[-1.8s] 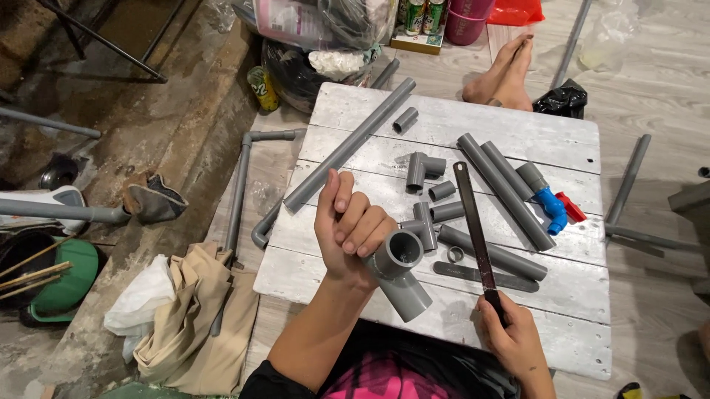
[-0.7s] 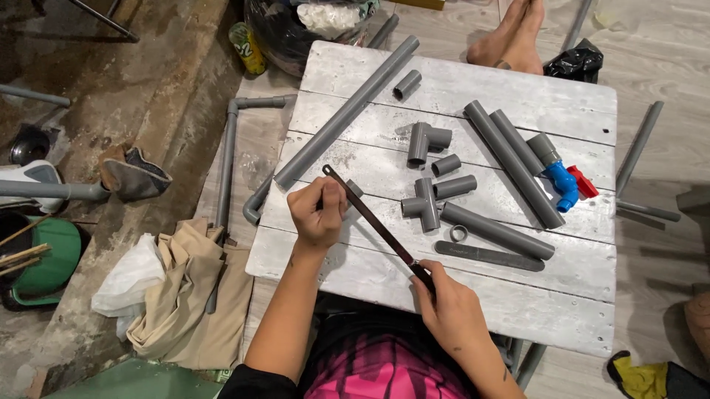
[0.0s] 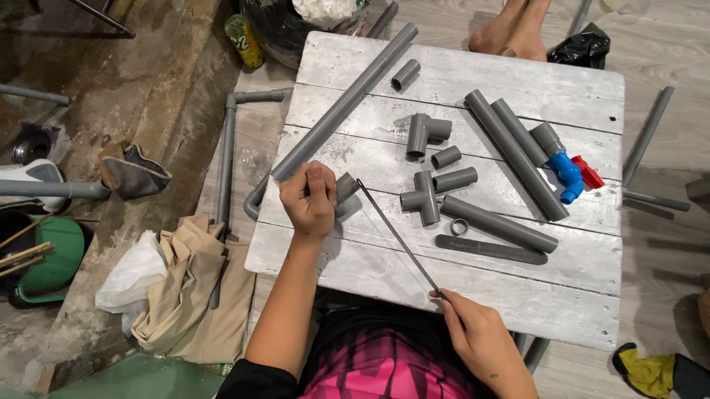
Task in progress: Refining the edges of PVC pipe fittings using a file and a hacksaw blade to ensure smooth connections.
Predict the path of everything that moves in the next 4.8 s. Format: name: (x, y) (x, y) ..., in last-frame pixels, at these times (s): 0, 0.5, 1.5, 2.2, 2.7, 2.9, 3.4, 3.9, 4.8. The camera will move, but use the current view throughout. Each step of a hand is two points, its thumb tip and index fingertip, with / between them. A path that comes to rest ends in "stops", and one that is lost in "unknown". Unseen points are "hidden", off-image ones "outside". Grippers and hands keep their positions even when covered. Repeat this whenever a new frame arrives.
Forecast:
grey PVC tee fitting: (342, 190) (344, 189) (359, 186) stops
hacksaw blade with black handle: (404, 244) (391, 251) (352, 200) (346, 193) (371, 227) (349, 197) (364, 215) (373, 230) (356, 200)
left hand: (316, 166)/(329, 192) (321, 169)/(334, 190) (349, 171)/(351, 198) (341, 161)/(348, 195) (349, 165)/(346, 187) (347, 163)/(348, 198) (350, 160)/(349, 194) (351, 164)/(347, 187) (350, 163)/(350, 195)
right hand: (443, 307)/(434, 296) (434, 309)/(429, 296) (374, 232)/(377, 234) (369, 226)/(368, 225) (398, 279)/(408, 276) (368, 232)/(371, 226) (393, 261)/(394, 253) (395, 282)/(409, 279) (377, 245)/(384, 240)

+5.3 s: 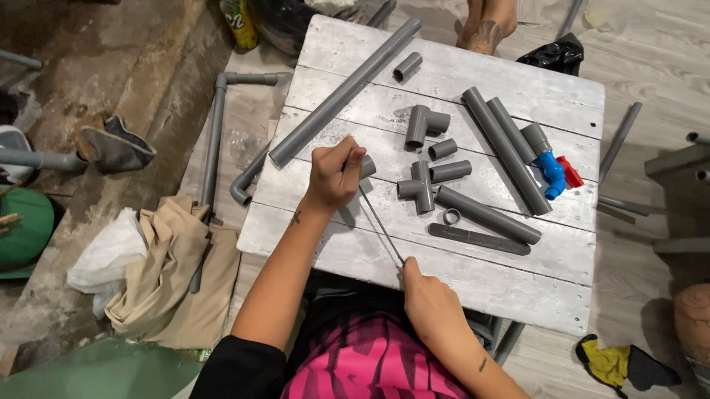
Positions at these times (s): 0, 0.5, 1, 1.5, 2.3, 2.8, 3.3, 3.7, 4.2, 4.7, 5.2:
hacksaw blade with black handle: (383, 227) (364, 199) (355, 183) (373, 207) (356, 184) (373, 206) (369, 203) (356, 184) (361, 190) (372, 209) (372, 206)
right hand: (400, 278)/(412, 276) (387, 253)/(393, 248) (373, 227)/(379, 224) (402, 268)/(407, 245) (375, 225)/(381, 224) (395, 258)/(406, 254) (397, 259)/(401, 248) (376, 227)/(381, 220) (384, 232)/(391, 230) (396, 261)/(404, 260) (391, 261)/(402, 259)

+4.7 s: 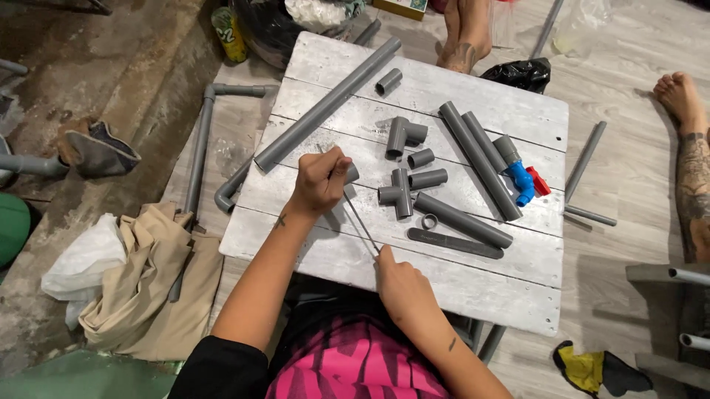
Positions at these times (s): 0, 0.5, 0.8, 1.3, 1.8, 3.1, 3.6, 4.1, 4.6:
hacksaw blade with black handle: (356, 215) (356, 212) (346, 193) (346, 193) (343, 193) (357, 219) (357, 217) (349, 206) (342, 194)
right hand: (378, 264)/(386, 265) (373, 265)/(383, 263) (360, 236)/(370, 235) (364, 240)/(373, 233) (360, 228)/(364, 226) (379, 268)/(383, 267) (379, 267)/(385, 266) (372, 251)/(376, 244) (361, 234)/(366, 232)

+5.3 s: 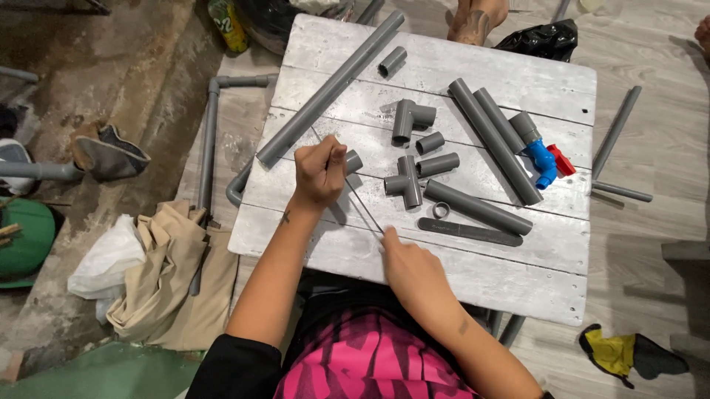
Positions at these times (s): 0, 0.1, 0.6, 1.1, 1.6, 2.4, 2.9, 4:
grey PVC tee fitting: (349, 163) (348, 163) (336, 174) (321, 197) (312, 212) (333, 236) (345, 238) (388, 242)
hacksaw blade with black handle: (357, 197) (379, 226) (421, 236) (403, 226) (392, 224) (392, 223) (390, 222) (368, 180)
left hand: (345, 141)/(340, 166) (345, 141)/(340, 166) (290, 128)/(304, 152) (263, 129)/(271, 155) (274, 128)/(274, 153) (259, 140)/(273, 174) (266, 159)/(283, 196) (377, 223)/(366, 253)
right hand: (381, 252)/(392, 236) (404, 282)/(414, 272) (456, 285)/(458, 283) (437, 276)/(442, 255) (427, 273)/(431, 250) (425, 270)/(430, 247) (424, 270)/(430, 247) (390, 266)/(391, 233)

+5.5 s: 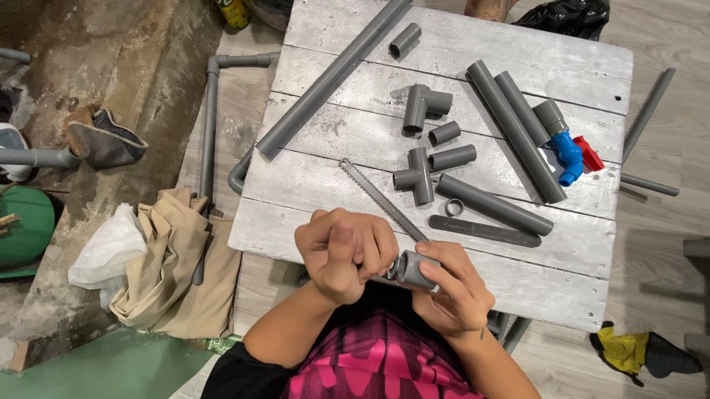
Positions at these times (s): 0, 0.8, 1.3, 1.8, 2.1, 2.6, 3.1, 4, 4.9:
grey PVC tee fitting: (388, 267) (380, 260) (403, 225) (402, 212) (414, 247) (407, 257) (406, 253) (424, 245) (444, 264)
short grey PVC socket offcut: (418, 270) (413, 261) (447, 234) (435, 232) (444, 255) (459, 264) (469, 265) (470, 277) (505, 285)
left hand: (350, 224)/(356, 261) (342, 192)/(344, 229) (335, 179)/(346, 152) (418, 219)/(424, 179) (442, 265)/(467, 235) (437, 275)/(447, 256) (433, 274)/(435, 249) (431, 232)/(444, 211) (439, 214)/(454, 222)
right hand: (413, 269)/(423, 265) (397, 271)/(424, 250) (431, 245)/(448, 220) (414, 240)/(435, 214) (410, 260)/(420, 248) (418, 250)/(434, 241) (420, 260)/(446, 241) (414, 298)/(438, 252) (456, 312)/(469, 247)

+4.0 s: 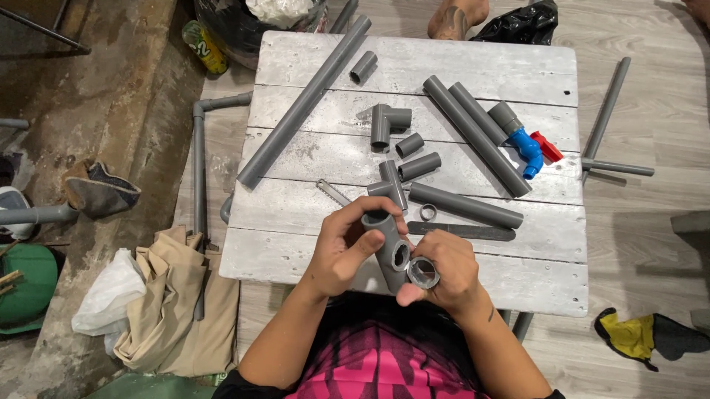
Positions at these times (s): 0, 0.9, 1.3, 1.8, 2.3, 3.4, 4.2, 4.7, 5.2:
grey PVC tee fitting: (390, 249) (415, 267) (423, 256) (419, 246) (400, 233) (362, 222) (345, 226) (358, 240) (345, 232)
hacksaw blade with black handle: (337, 196) (337, 196) (337, 196) (337, 196) (337, 196) (337, 196) (337, 196) (377, 233) (375, 233)
short grey PVC socket offcut: (423, 270) (447, 272) (455, 257) (451, 252) (477, 198) (451, 229) (475, 192) stops
left hand: (386, 235)/(401, 215) (407, 220)/(423, 227) (414, 278)/(432, 228) (408, 237)/(441, 227) (381, 213)/(425, 227) (369, 224)/(382, 219) (357, 242)/(365, 227) (377, 253)/(367, 226) (371, 241)/(359, 224)
right hand: (390, 302)/(411, 257) (427, 309)/(435, 247) (432, 291)/(441, 232) (429, 281)/(447, 228) (447, 200)/(479, 188) (485, 220)/(458, 208) (448, 201)/(457, 182) (414, 272)/(417, 251) (426, 275)/(428, 255)

